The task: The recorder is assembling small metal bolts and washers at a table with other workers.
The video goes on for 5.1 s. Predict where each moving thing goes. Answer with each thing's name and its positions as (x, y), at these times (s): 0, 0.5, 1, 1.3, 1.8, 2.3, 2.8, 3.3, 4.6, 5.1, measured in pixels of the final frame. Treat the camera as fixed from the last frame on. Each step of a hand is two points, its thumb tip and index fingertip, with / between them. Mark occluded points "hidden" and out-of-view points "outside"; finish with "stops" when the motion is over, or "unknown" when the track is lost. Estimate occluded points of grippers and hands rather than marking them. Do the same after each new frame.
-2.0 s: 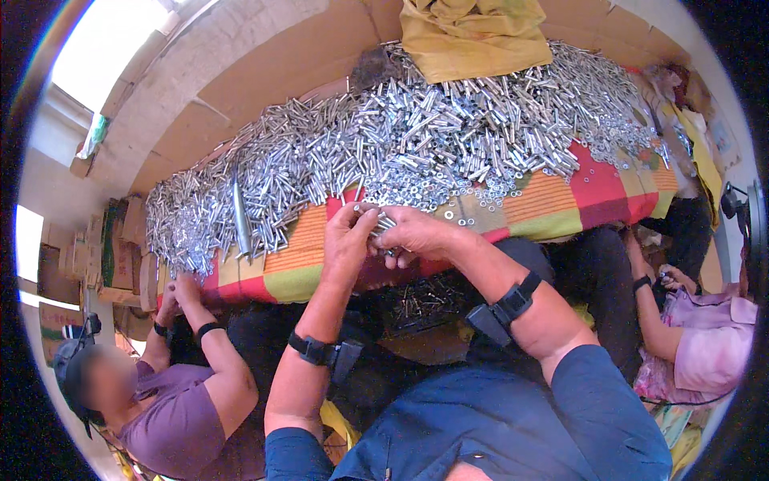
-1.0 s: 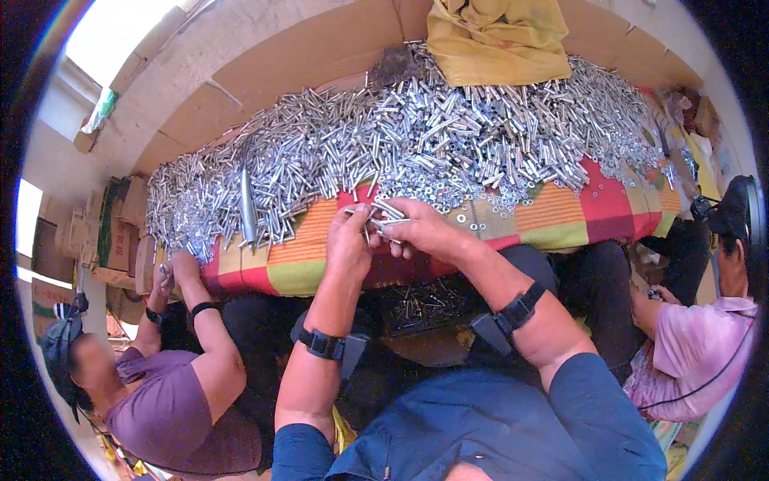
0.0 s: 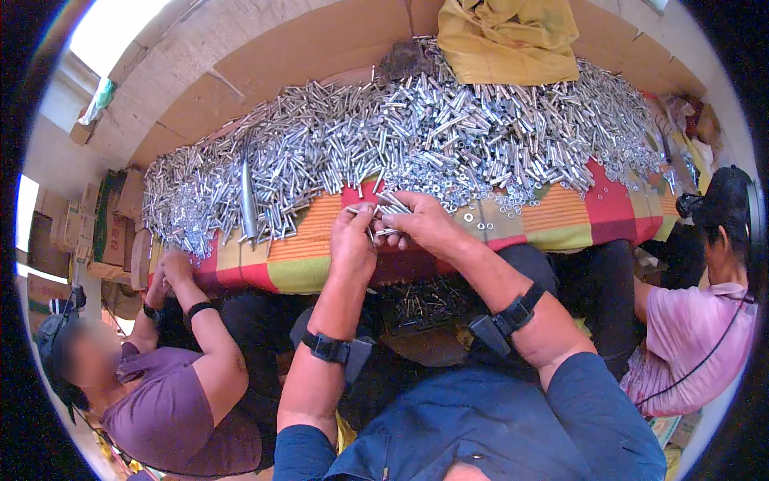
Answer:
bunch of silver bolts: (389, 208) (391, 206) (394, 218) (382, 221) (358, 214) (365, 212) (369, 213) (372, 213) (361, 229) (382, 233)
left hand: (366, 204)/(375, 208) (367, 205)/(382, 213) (369, 211)/(393, 222) (366, 200)/(391, 200) (345, 193)/(367, 189) (348, 193)/(369, 189) (350, 194)/(372, 189) (353, 185)/(370, 193) (348, 202)/(361, 209) (388, 217)/(393, 223)
right hand: (383, 217)/(378, 215) (389, 206)/(384, 204) (387, 216)/(387, 206) (380, 212)/(380, 204) (363, 214)/(352, 194) (373, 214)/(367, 196) (382, 212)/(379, 204) (384, 203)/(383, 196) (410, 325)/(407, 319) (435, 227)/(427, 218)

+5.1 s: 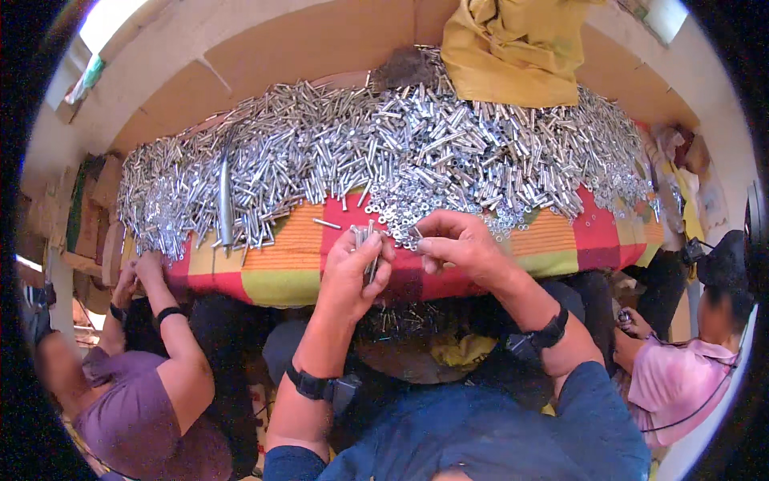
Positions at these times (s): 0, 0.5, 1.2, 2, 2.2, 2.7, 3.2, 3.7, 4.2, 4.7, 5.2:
bunch of silver bolts: (367, 250) (405, 248) (413, 268) (401, 256) (399, 263) (389, 260) (392, 255) (407, 257) (397, 255) (388, 253) (378, 254)
silver sleeve anchor bolt: hidden hidden hidden (425, 232) (415, 242) (404, 252) (419, 235) (430, 238) (429, 258) (421, 248) (411, 246)
left hand: (374, 233)/(378, 240) (419, 249)/(422, 249) (438, 282)/(437, 282) (417, 252)/(425, 248) (402, 238)/(415, 242) (391, 234)/(398, 238) (400, 236)/(405, 239) (424, 258)/(424, 256) (417, 253)/(414, 257) (404, 248)/(403, 261) (393, 243)/(394, 258)
right hand: (423, 247)/(414, 236) (435, 237)/(433, 229) (426, 265)/(419, 257) (444, 230)/(448, 221) (428, 245)/(432, 235) (421, 259)/(416, 249) (438, 233)/(430, 226) (448, 228)/(442, 227) (440, 254)/(436, 252) (443, 240)/(443, 239) (495, 236)/(498, 233)

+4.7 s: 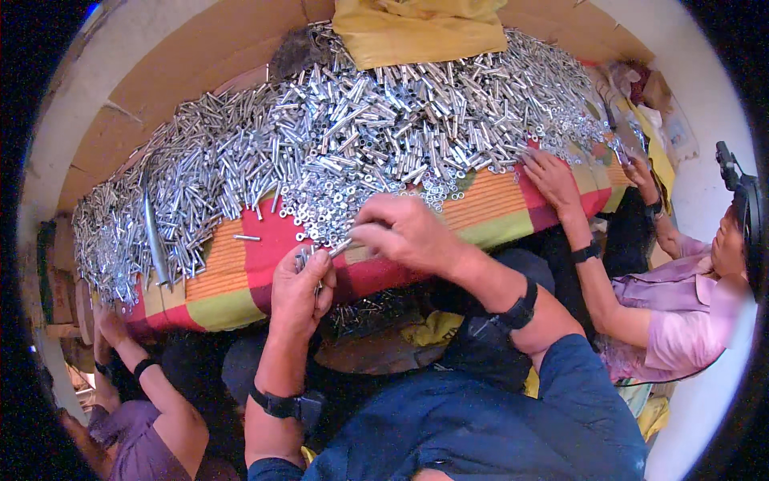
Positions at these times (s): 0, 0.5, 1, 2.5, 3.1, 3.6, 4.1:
bunch of silver bolts: (308, 260) (297, 264) (294, 267) (300, 269) (280, 265) (280, 267) (289, 264)
silver sleeve anchor bolt: (340, 248) (329, 247) (328, 251) (333, 260) (310, 247) (313, 249) (323, 249)
small silver nut: hidden hidden hidden hidden hidden (373, 221) (355, 225)
left hand: (322, 251)/(326, 265) (309, 248)/(314, 264) (308, 253)/(314, 273) (315, 262)/(316, 278) (291, 250)/(299, 268) (291, 252)/(298, 270) (300, 253)/(307, 272)
right hand: (362, 234)/(363, 232) (432, 212)/(435, 208) (389, 221)/(388, 215) (346, 246)/(340, 245) (345, 244)/(344, 234) (374, 230)/(379, 221) (360, 228)/(356, 221)

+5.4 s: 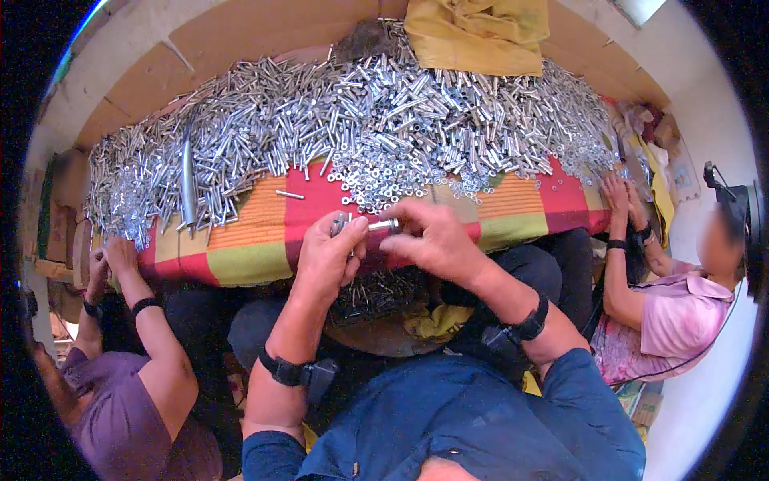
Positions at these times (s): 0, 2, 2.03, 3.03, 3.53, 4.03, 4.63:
bunch of silver bolts: (341, 226) (369, 244) (371, 245) (388, 267) (379, 250) (352, 233) (344, 230)
silver sleeve anchor bolt: hidden (400, 223) (401, 226) (415, 265) (407, 257) (387, 226) (380, 221)
left hand: (362, 220)/(357, 235) (391, 247)/(396, 247) (392, 249)/(397, 250) (405, 285)/(400, 277) (400, 250)/(394, 265) (375, 231)/(369, 246) (366, 225)/(362, 241)
right hand: (390, 238)/(388, 221) (413, 222)/(405, 219) (413, 225)/(404, 223) (428, 252)/(425, 256) (416, 254)/(410, 251) (426, 204)/(427, 201) (432, 189)/(430, 184)

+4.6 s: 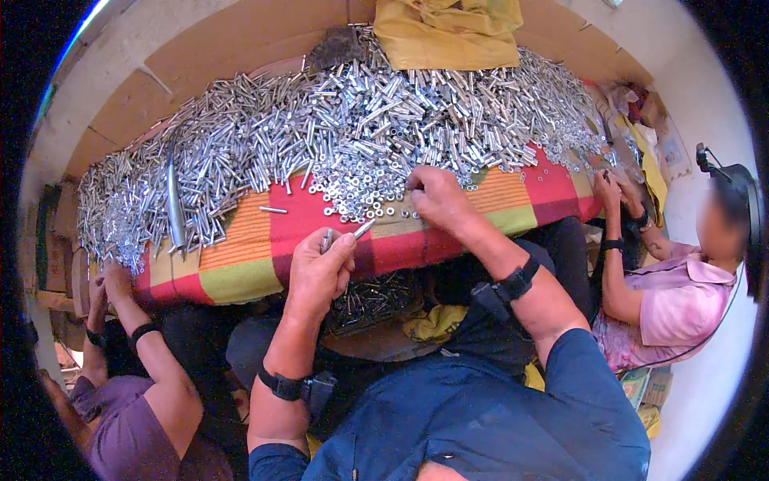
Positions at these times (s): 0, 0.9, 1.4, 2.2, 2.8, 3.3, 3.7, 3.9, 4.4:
bunch of silver bolts: (328, 242) (321, 239) (306, 236) (311, 238) (315, 238) (322, 239) (323, 239) (323, 239) (332, 240)
silver sleeve anchor bolt: (363, 230) (354, 226) (335, 221) (344, 221) (349, 221) (356, 225) (357, 225) (357, 225) (366, 231)
left hand: (350, 235)/(347, 251) (341, 230)/(340, 249) (323, 224)/(328, 240) (331, 227)/(333, 243) (334, 228)/(334, 246) (341, 230)/(341, 249) (342, 230)/(342, 249) (343, 231)/(342, 249) (352, 235)/(351, 254)
right hand: (416, 192)/(413, 186) (432, 193)/(422, 187) (395, 216)/(380, 207) (440, 190)/(431, 182) (424, 191)/(421, 188) (435, 187)/(435, 184) (437, 187)/(437, 185) (440, 207)/(439, 203) (432, 215)/(429, 207)

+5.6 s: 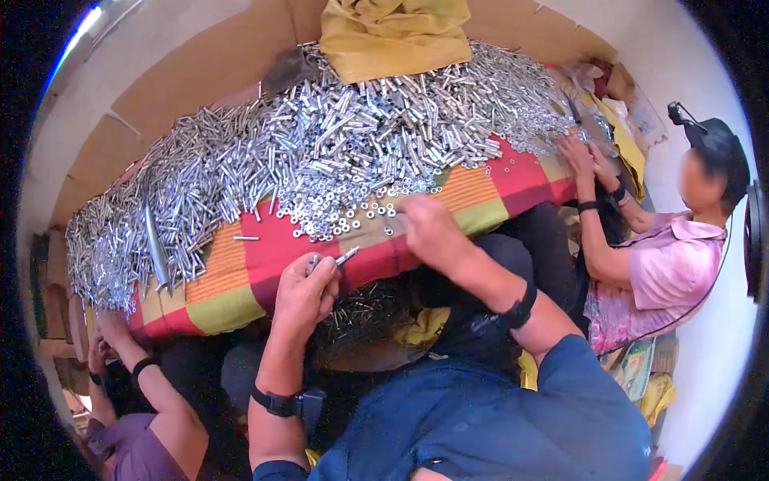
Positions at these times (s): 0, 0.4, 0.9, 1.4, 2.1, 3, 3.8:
bunch of silver bolts: (314, 263) (311, 265) (312, 266) (310, 267) (311, 269) (265, 333) (259, 341)
small silver nut: hidden (388, 208) (356, 249) (358, 254) (364, 266) hidden hidden
left hand: (329, 259)/(329, 279) (326, 259)/(329, 277) (328, 259)/(331, 276) (330, 261)/(329, 277) (330, 267)/(328, 281) (264, 308)/(269, 323) (256, 320)/(261, 334)
right hand: (401, 216)/(401, 209) (389, 214)/(393, 206) (362, 251)/(355, 247) (355, 246)/(360, 257) (348, 259)/(355, 269) (499, 274)/(498, 265) (446, 300)/(445, 287)

